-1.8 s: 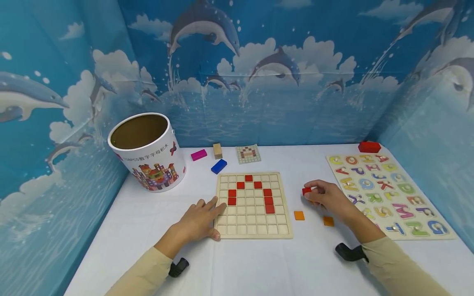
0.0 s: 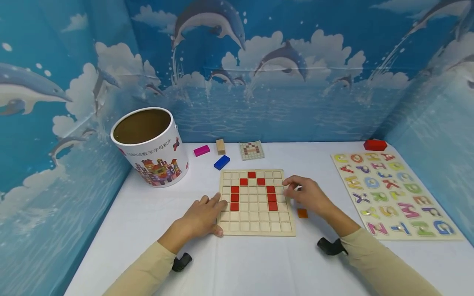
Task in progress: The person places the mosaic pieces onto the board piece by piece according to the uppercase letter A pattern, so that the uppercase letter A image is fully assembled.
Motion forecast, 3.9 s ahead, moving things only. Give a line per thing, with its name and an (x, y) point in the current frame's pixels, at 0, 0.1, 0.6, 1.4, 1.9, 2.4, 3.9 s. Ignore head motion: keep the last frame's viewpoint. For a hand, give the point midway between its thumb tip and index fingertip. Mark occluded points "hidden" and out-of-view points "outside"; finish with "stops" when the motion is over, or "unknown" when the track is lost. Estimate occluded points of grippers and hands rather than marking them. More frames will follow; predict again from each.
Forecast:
orange square mosaic tile: (317, 197) (317, 197) (317, 197) (320, 193) (298, 178) (247, 196) (244, 198)
right hand: (290, 189) (305, 188) (324, 195) (326, 194) (304, 179) (255, 196) (336, 206)

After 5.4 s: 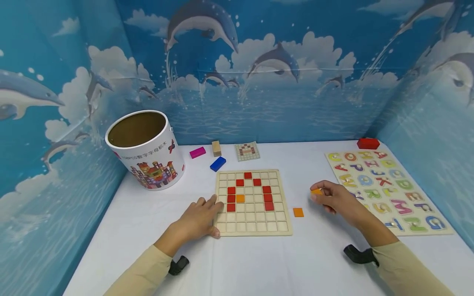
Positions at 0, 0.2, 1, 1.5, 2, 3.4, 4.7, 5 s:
orange square mosaic tile: (316, 192) (303, 185) (251, 196) stops
orange square mosaic tile: (298, 212) (298, 212) (298, 212) (298, 212) (298, 212) (300, 213) (292, 180) (275, 186)
right hand: (317, 193) (307, 186) (257, 197) (257, 199) (286, 189) (306, 214) (297, 180) (281, 186)

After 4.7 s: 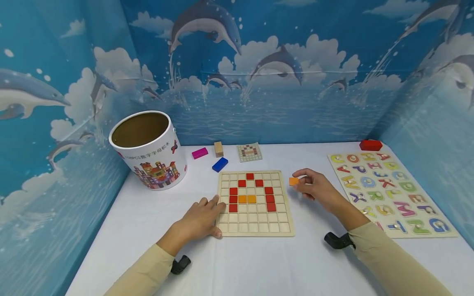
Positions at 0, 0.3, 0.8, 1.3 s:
orange square mosaic tile: (294, 181) (277, 187) (262, 197) (261, 198)
right hand: (299, 181) (283, 187) (268, 198) (268, 200)

